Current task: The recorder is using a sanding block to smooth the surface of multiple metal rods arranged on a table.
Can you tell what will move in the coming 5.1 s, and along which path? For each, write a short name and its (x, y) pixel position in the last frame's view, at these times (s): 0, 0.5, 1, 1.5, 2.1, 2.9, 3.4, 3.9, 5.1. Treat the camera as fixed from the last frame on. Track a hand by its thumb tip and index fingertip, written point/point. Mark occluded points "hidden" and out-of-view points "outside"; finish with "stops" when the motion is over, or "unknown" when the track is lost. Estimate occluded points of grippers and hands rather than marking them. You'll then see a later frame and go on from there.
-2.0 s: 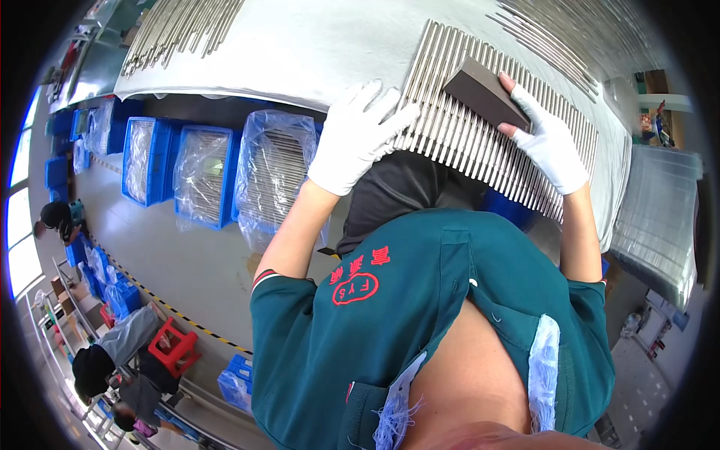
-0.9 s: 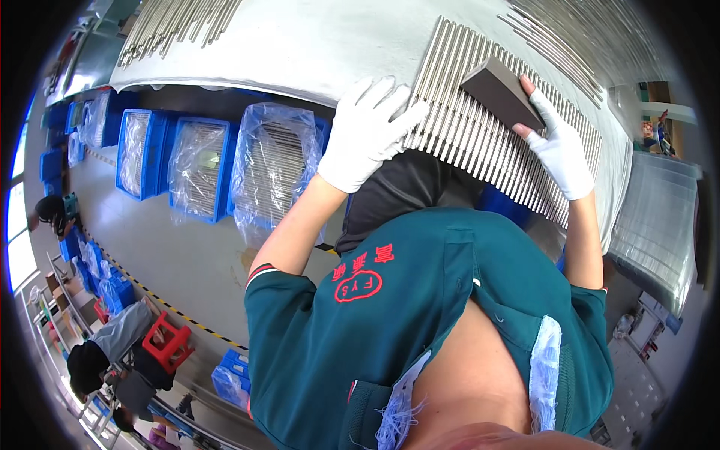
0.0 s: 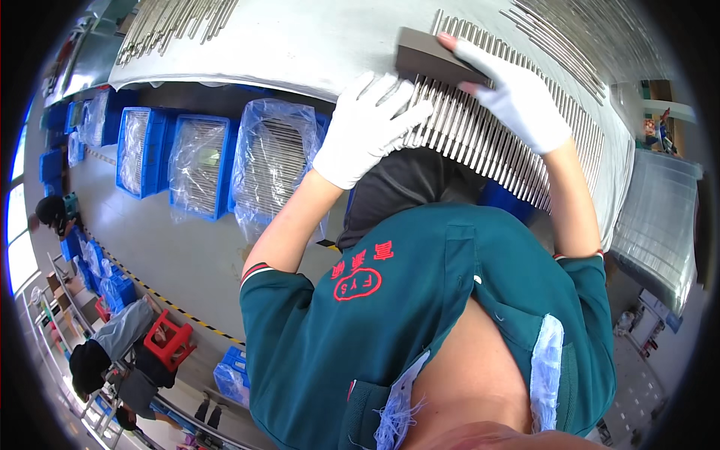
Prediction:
dark brown sanding block: (439, 61) (531, 108) (484, 73) (455, 47) (518, 99) (443, 84) (567, 122) (584, 127) (549, 110)
left hand: (402, 129)/(429, 104) (420, 167)/(426, 100) (420, 160)/(425, 93) (421, 155)/(431, 93) (417, 152)/(426, 96) (406, 136)/(421, 106) (404, 139)/(418, 102) (420, 136)/(411, 88) (446, 167)/(469, 129)
right hand: (468, 84)/(445, 37) (543, 139)/(553, 95) (502, 97)/(495, 50) (483, 70)/(464, 25) (534, 129)/(541, 82) (478, 116)/(459, 70) (566, 154)/(594, 118) (589, 149)/(616, 128) (558, 142)/(567, 100)

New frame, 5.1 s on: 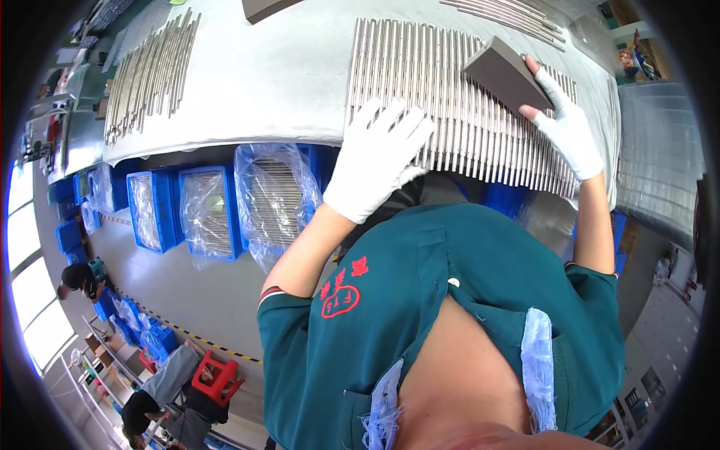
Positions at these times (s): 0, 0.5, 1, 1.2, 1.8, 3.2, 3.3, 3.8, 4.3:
dark brown sanding block: (507, 78) (494, 80) (463, 70) (438, 68) (558, 73) (597, 81) (601, 79) (609, 55) (595, 47)
left hand: (417, 169)/(427, 125) (412, 160)/(427, 138) (415, 161)/(431, 142) (416, 160)/(432, 142) (426, 186)/(430, 132) (436, 177)/(436, 108) (436, 177)/(437, 111) (398, 179)/(388, 148) (399, 161)/(352, 134)
right hand: (528, 108)/(524, 61) (513, 108)/(508, 60) (490, 87)/(463, 44) (466, 83)/(438, 44) (558, 94)/(583, 61) (589, 99)/(618, 87) (590, 97)/(622, 90) (597, 64)/(624, 68) (587, 54)/(615, 61)

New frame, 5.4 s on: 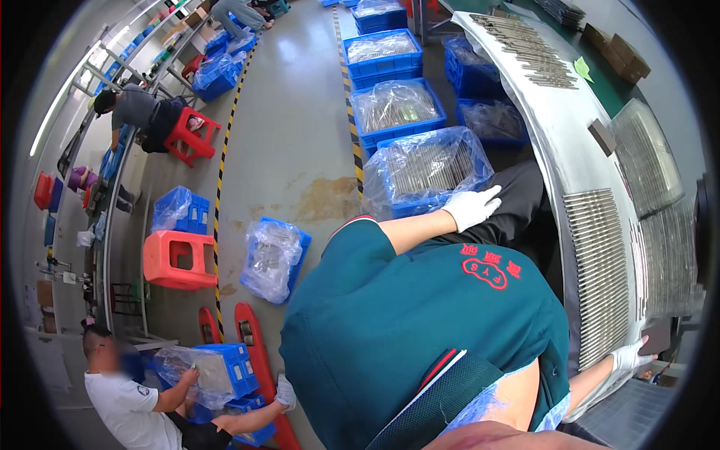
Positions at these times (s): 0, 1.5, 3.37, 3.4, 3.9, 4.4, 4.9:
dark brown sanding block: (656, 336) (655, 339) (617, 167) (613, 161) (569, 116) (569, 107) (580, 109)
left hand: (498, 204)/(497, 186) (496, 228)/(500, 213) (486, 218)/(488, 209) (486, 219)/(488, 210) (491, 212)/(490, 196) (483, 207)/(480, 187) (488, 208)/(487, 187)
right hand: (648, 333)/(653, 356) (645, 336)/(652, 357) (626, 198)/(638, 171) (622, 192)/(632, 164) (585, 136)/(586, 110) (586, 129)/(587, 101) (594, 133)/(599, 101)

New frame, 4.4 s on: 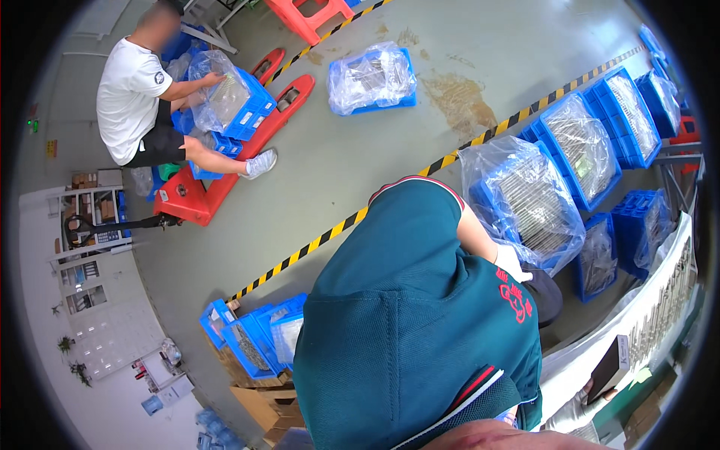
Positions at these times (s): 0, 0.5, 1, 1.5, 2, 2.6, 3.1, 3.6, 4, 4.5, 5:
dark brown sanding block: (609, 368) (605, 383) (607, 381) (608, 381) (607, 383) (606, 386) (610, 385) (617, 383) (614, 386) stops
right hand: (588, 389)/(611, 391) (583, 400)/(608, 408) (585, 397)/(611, 406) (586, 397)/(612, 406) (585, 400)/(610, 408) (587, 404)/(609, 409) (591, 401)/(612, 409) (597, 392)/(620, 407) (598, 396)/(620, 411) (595, 400)/(617, 414) (593, 399)/(614, 413)

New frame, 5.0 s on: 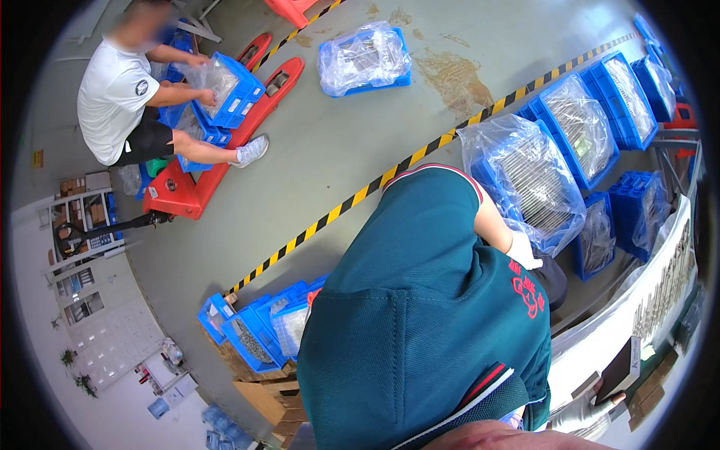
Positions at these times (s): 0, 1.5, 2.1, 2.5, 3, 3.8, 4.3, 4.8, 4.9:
right hand: (602, 378)/(622, 392) (597, 387)/(616, 396) stops

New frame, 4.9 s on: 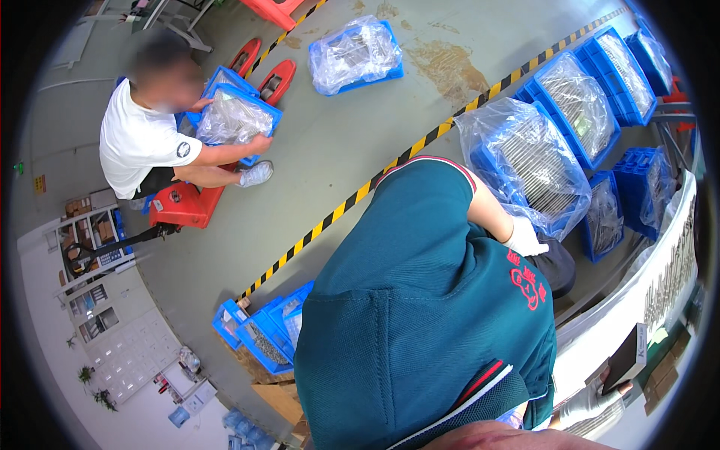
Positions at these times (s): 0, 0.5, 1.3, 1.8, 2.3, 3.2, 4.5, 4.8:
dark brown sanding block: (626, 357) (627, 357) (630, 351) (629, 350) hidden hidden (492, 444) outside
left hand: (530, 254)/(545, 248) (533, 253)/(548, 247) (533, 255)/(545, 247) (533, 254)/(546, 248) (533, 255)/(547, 249) (535, 257)/(547, 249) (506, 282)/(520, 283) (496, 290)/(500, 286)

